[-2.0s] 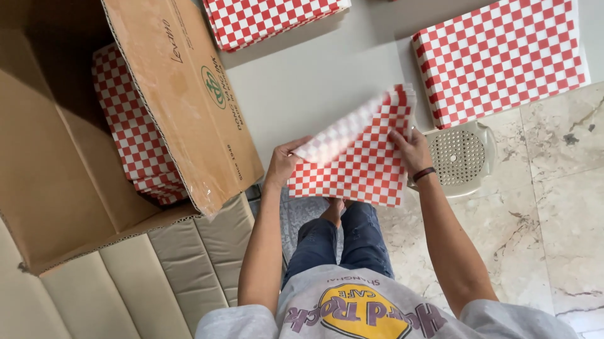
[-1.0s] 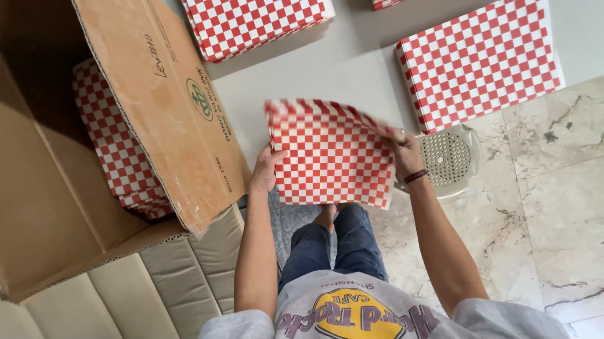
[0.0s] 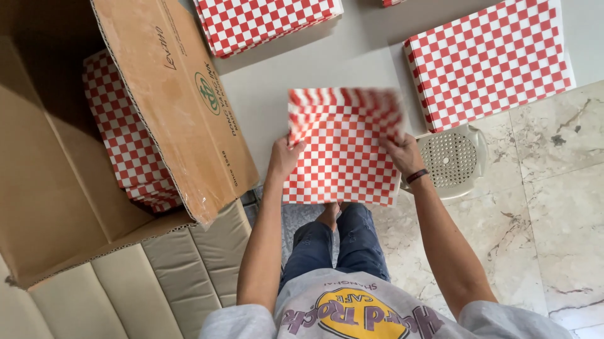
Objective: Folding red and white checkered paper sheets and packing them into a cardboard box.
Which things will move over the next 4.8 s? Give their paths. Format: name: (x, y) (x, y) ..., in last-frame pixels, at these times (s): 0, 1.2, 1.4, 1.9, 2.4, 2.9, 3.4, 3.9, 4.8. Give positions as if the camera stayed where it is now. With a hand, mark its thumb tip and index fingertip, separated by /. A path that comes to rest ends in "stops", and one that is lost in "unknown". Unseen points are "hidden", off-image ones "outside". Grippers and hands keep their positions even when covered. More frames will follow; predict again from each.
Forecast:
thin bunch of orange-red and white checkered paper sheets: (342, 150) (343, 156) (336, 154) (336, 151) (329, 153) (333, 150) (333, 147) (338, 141) (342, 110)
left hand: (306, 148)/(306, 139) (299, 148)/(306, 143) (293, 145)/(294, 132) (292, 139)/(296, 127) (294, 142)/(291, 127) (311, 147)/(317, 122) (300, 141)/(314, 133) (291, 141)/(276, 117) (289, 118)/(284, 107)
right hand: (377, 136)/(378, 134) (378, 130)/(379, 131) (374, 133)/(373, 132) (368, 125)/(375, 130) (368, 131)/(357, 117) (355, 139)/(339, 120) (362, 129)/(345, 125) (383, 113)/(399, 97) (396, 102)/(394, 94)

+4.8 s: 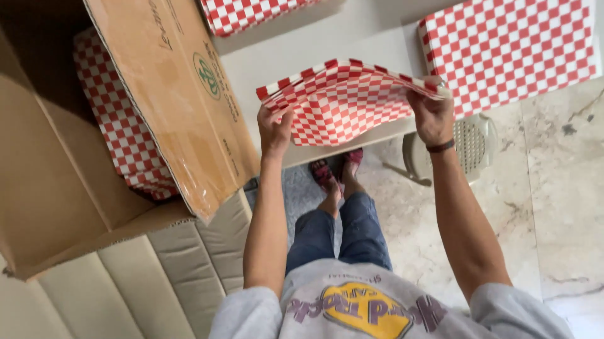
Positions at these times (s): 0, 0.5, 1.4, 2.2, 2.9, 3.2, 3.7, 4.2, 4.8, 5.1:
thin bunch of orange-red and white checkered paper sheets: (349, 102) (345, 119) (349, 73) (338, 116) (335, 126) (328, 128) (329, 136) (333, 136) (335, 126) (337, 129)
left hand: (293, 109)/(289, 97) (294, 108)/(290, 107) (298, 98)/(289, 85) (292, 123)/(284, 115) (298, 121)/(292, 124) (300, 120)/(295, 119) (297, 130)/(290, 123) (296, 132)/(296, 131) (291, 126)/(287, 120) (294, 128)/(290, 122)
right hand: (406, 94)/(405, 86) (387, 99)/(395, 100) (412, 83)/(405, 78) (380, 100)/(393, 101) (385, 114)/(376, 106) (379, 138)/(360, 133) (386, 122)/(364, 114) (390, 124)/(375, 109) (380, 112)/(378, 106) (374, 91)/(389, 107)

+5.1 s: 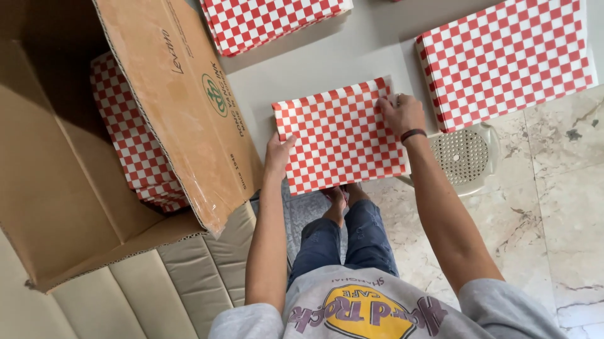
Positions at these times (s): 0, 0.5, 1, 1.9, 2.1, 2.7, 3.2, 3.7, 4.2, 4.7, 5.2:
thin bunch of orange-red and white checkered paper sheets: (340, 136) (341, 126) (345, 131) (347, 134) (347, 140) (352, 133) (344, 137) stops
left hand: (298, 136)/(294, 130) (305, 121)/(298, 121) (308, 122)/(309, 114) (306, 122)/(309, 113) (311, 136)/(320, 110) (309, 139)/(315, 114) (297, 140)/(299, 124) (293, 147)/(303, 129) (301, 142)/(307, 130) (301, 146)/(315, 127) (304, 138)/(295, 133)
right hand: (376, 98)/(391, 112) (379, 95)/(383, 94) (375, 98)/(377, 101) (378, 101)/(378, 106) (376, 109)/(365, 97) (372, 109)/(380, 113) (382, 120)/(385, 126) (387, 128)/(376, 126) (380, 124)/(384, 125) (381, 128)/(367, 113) (374, 117)/(382, 118)

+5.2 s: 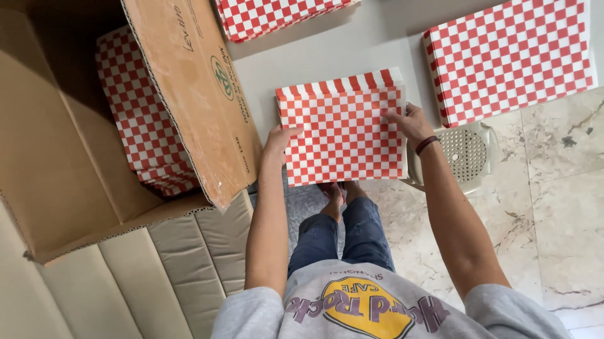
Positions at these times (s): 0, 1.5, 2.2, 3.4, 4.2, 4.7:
thin bunch of orange-red and white checkered paper sheets: (343, 129) (343, 114) (355, 126) (358, 141) (363, 175) (363, 153)
left hand: (307, 129)/(298, 124) (303, 134)/(294, 121) (303, 142)/(309, 128) (335, 188)/(331, 190) (324, 166)/(316, 162) (337, 164)/(336, 155)
right hand: (376, 110)/(385, 112) (389, 106)/(398, 95) (393, 108)/(389, 95) (380, 150)/(383, 149) (383, 163)/(385, 163) (376, 151)/(381, 154)

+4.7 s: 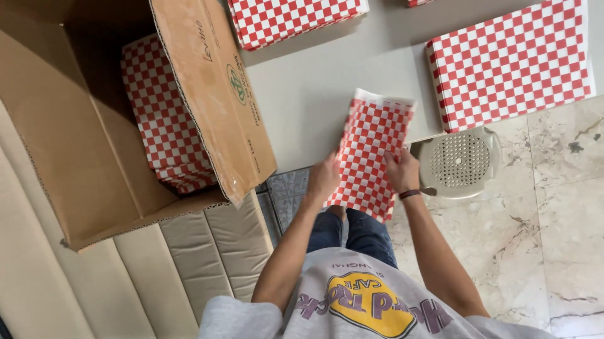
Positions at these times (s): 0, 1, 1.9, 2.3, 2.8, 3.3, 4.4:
thin bunch of orange-red and white checkered paper sheets: (369, 155) (367, 138) (362, 150) (361, 152) (393, 152) (551, 72) (538, 48)
left hand: (343, 165)/(343, 157) (343, 136)/(341, 127) (334, 138)/(347, 127) (329, 133)/(341, 116) (358, 131)/(355, 110) (530, 39)/(546, 12) (492, 54)/(445, 42)
right hand: (381, 154)/(386, 156) (382, 133)/(384, 128) (382, 132)/(383, 125) (375, 135)/(381, 132) (426, 142)/(426, 143) (578, 101)/(557, 112) (566, 24)/(589, 14)

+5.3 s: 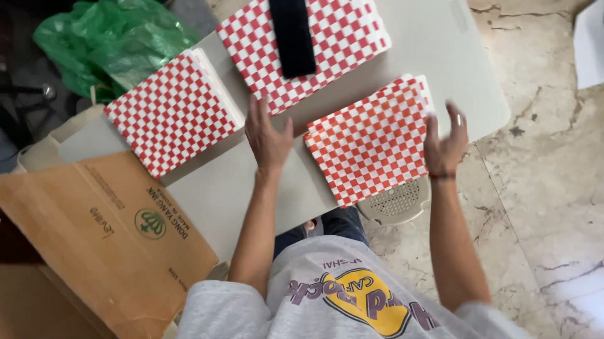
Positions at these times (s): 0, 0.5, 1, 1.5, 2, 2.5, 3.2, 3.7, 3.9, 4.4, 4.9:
left hand: (292, 121)/(271, 101) (276, 113)/(264, 106) (295, 129)/(276, 108) (260, 91)/(234, 79) (255, 93)/(245, 86) (256, 89)/(243, 85) (330, 58)/(306, 27) (353, 117)/(353, 97) (336, 136)/(328, 123) (312, 159)/(287, 148) (318, 165)/(300, 148)
right hand: (432, 116)/(449, 104) (364, 35)/(375, 27) (397, 53)/(419, 29) (380, 48)/(383, 40) (377, 40)/(378, 40) (376, 39)/(377, 39) (440, 183)/(456, 176) (433, 173)/(455, 169) (430, 156)/(452, 147) (392, 107)/(399, 95) (312, 70)/(308, 60)

